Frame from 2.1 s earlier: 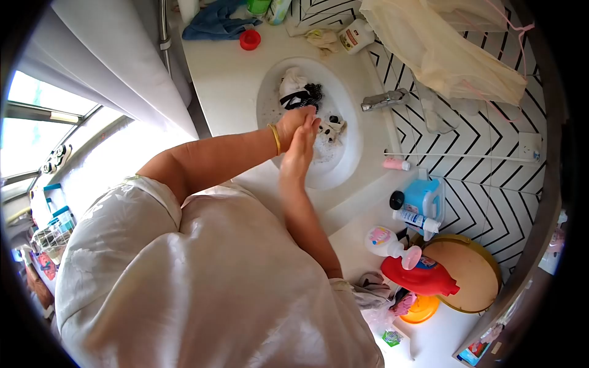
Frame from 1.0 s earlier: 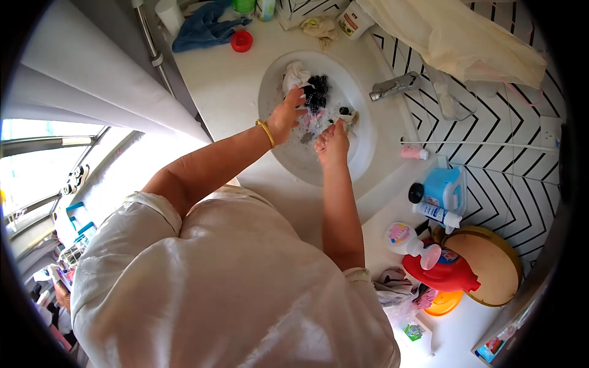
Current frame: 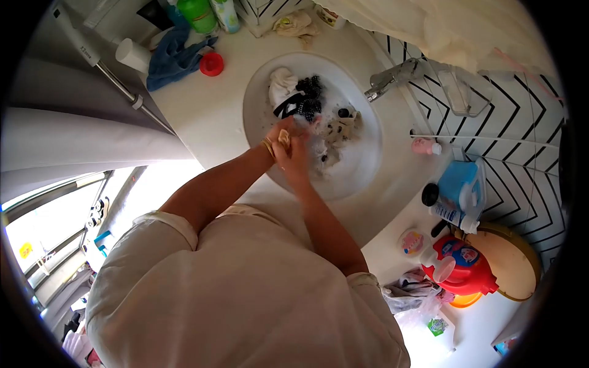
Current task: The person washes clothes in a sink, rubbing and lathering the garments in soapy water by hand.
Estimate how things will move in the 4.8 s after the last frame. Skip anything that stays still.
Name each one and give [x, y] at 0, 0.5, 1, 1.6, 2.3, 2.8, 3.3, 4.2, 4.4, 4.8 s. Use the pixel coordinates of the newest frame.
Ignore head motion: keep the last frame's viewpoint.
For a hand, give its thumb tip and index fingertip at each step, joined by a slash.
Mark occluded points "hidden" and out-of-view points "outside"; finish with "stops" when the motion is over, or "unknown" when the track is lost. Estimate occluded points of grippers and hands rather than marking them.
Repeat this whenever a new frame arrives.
cream garment with black polka dots: [341, 130] [341, 130] [341, 130] [341, 130] [341, 130] [340, 133] [322, 160] [341, 159] [318, 148] [311, 143]
small tan sock: [284, 138] hidden hidden hidden hidden hidden [276, 103] stops
left hand: [291, 121]/[307, 131] [310, 136]/[319, 140] [308, 128]/[320, 129] [314, 137]/[331, 143] [292, 139]/[298, 143] [305, 119]/[313, 99] outside outside outside outside
right hand: [285, 142]/[288, 143] [327, 132]/[324, 127] [319, 130]/[323, 122] [335, 128]/[330, 121] [298, 135]/[288, 139] [331, 156]/[341, 153] [316, 171]/[317, 172] [399, 153]/[393, 147] [343, 145]/[363, 140] [319, 166]/[335, 151]

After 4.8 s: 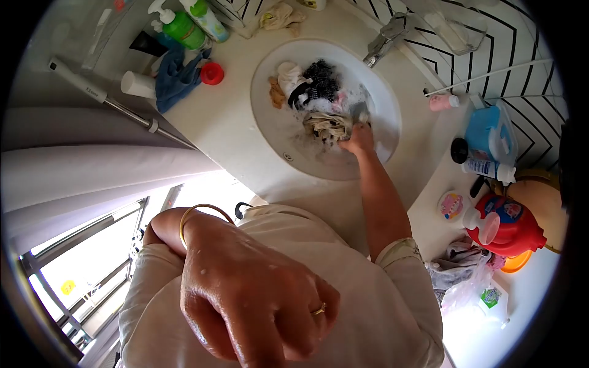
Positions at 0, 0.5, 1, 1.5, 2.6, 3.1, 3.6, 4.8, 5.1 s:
cream garment with black polka dots: [329, 126] [347, 130] [317, 121] [311, 125] [318, 127] [298, 117] [311, 126] [257, 138] [242, 141]
left hand: outside [304, 113]/[313, 117] [289, 90]/[321, 95] [310, 107]/[317, 107] [304, 124]/[301, 120] [290, 106]/[301, 104] [299, 113]/[302, 98] [177, 143]/[197, 124] [181, 150]/[193, 138]
right hand: [341, 147]/[353, 129] [362, 135]/[355, 120] [348, 124]/[339, 114] [319, 105]/[328, 103] [346, 123]/[344, 127] [288, 146]/[286, 136] [340, 109]/[341, 114] [350, 137]/[358, 122] [318, 106]/[327, 96]

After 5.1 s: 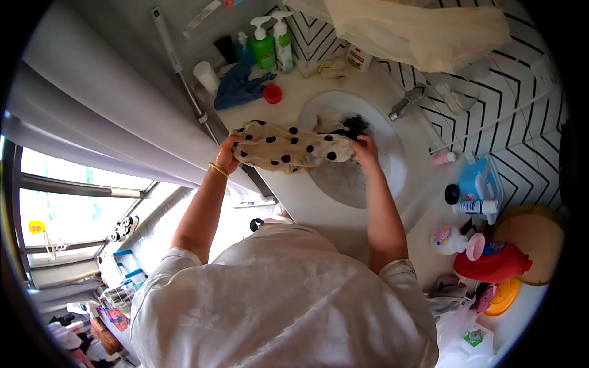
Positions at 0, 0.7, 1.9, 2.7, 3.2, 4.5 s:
cream garment with black polka dots: [290, 148] [273, 140] [269, 142] [273, 143] [289, 144] [341, 146]
left hand: [240, 137]/[250, 133] [239, 132]/[244, 133] [250, 133]/[242, 129] [248, 144]/[249, 134] [265, 125]/[281, 119] [348, 141]/[348, 144]
right hand: [350, 141]/[356, 137] [325, 110]/[327, 110] [271, 95]/[272, 97] [289, 151]/[297, 125] [312, 149]/[311, 143] [348, 149]/[357, 149]

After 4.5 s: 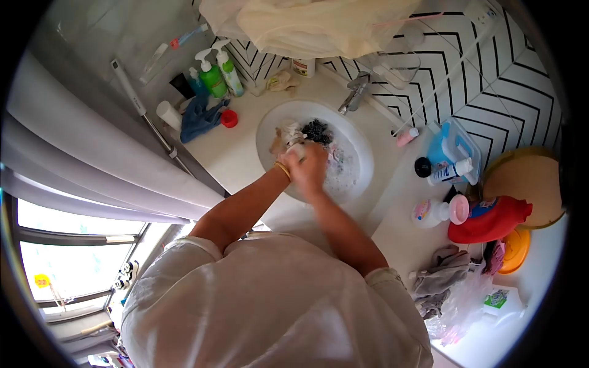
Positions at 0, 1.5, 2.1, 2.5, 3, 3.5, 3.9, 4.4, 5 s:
cream garment with black polka dots: [294, 150] [316, 158] [306, 142] [308, 146] [302, 143] [299, 144] [298, 141] [304, 156] [312, 152]
left hand: [302, 144]/[305, 147] [323, 142]/[326, 139] [309, 136]/[315, 139] [301, 130]/[309, 133] [307, 140]/[312, 132] [316, 148]/[314, 144] [309, 146]/[313, 141] [302, 151]/[310, 139] [300, 166]/[306, 137]
right hand: [298, 150]/[308, 148] [331, 136]/[333, 140] [311, 145]/[317, 141] [316, 145]/[321, 144] [309, 150]/[313, 147] [310, 141]/[317, 141] [296, 148]/[304, 144] [313, 138]/[320, 136] [324, 127]/[330, 134]

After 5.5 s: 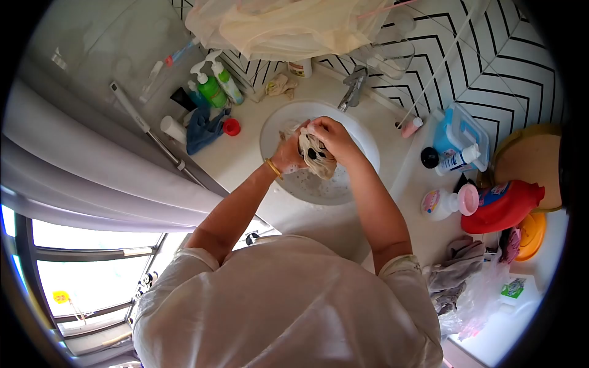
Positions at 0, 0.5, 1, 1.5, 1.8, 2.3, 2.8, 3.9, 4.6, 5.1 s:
cream garment with black polka dots: [316, 154] [304, 152] [298, 143] [290, 146] [264, 152] [246, 170] [243, 172] [257, 166] [280, 151] [285, 163]
left hand: [317, 168]/[317, 127] [296, 149]/[302, 137] [281, 143]/[291, 124] [264, 161]/[275, 147] [249, 156]/[250, 152] [234, 165]/[235, 153] [233, 160]/[236, 149] [241, 161]/[249, 149] [289, 154]/[281, 135] [294, 139]/[303, 139]
right hand: [310, 126]/[309, 129] [326, 132]/[336, 124] [334, 128]/[324, 126] [332, 121]/[327, 118] [293, 125]/[291, 121] [232, 135]/[225, 127] [242, 134]/[240, 142] [282, 125]/[270, 130] [267, 146]/[276, 133] [289, 148]/[299, 144]

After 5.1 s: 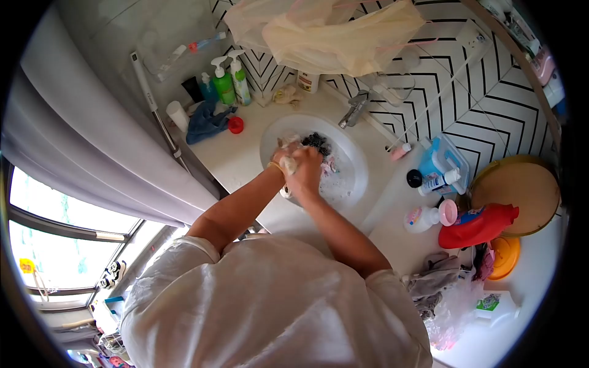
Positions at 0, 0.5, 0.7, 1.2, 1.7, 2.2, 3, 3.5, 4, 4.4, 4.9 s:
cream garment with black polka dots: [288, 164] [306, 178] [309, 167] [304, 169] [293, 154] [280, 169] [291, 160] [284, 159] [305, 143] [310, 146] [290, 157]
left hand: [298, 144]/[305, 146] [306, 154]/[313, 148] [308, 138]/[314, 139] [302, 133]/[309, 138] [285, 123]/[294, 129] [295, 153]/[286, 134] [296, 138]/[295, 135] [288, 139]/[291, 142] [292, 136]/[292, 137] [293, 161]/[304, 170] [261, 140]/[279, 138]
right hand: [297, 149]/[306, 147] [318, 138]/[326, 137] [321, 132]/[331, 128] [312, 142]/[323, 130] [302, 136]/[306, 133] [274, 148]/[280, 144] [289, 142]/[293, 141] [281, 146]/[288, 143] [325, 128]/[312, 140] [334, 117]/[320, 121] [311, 141]/[313, 128]

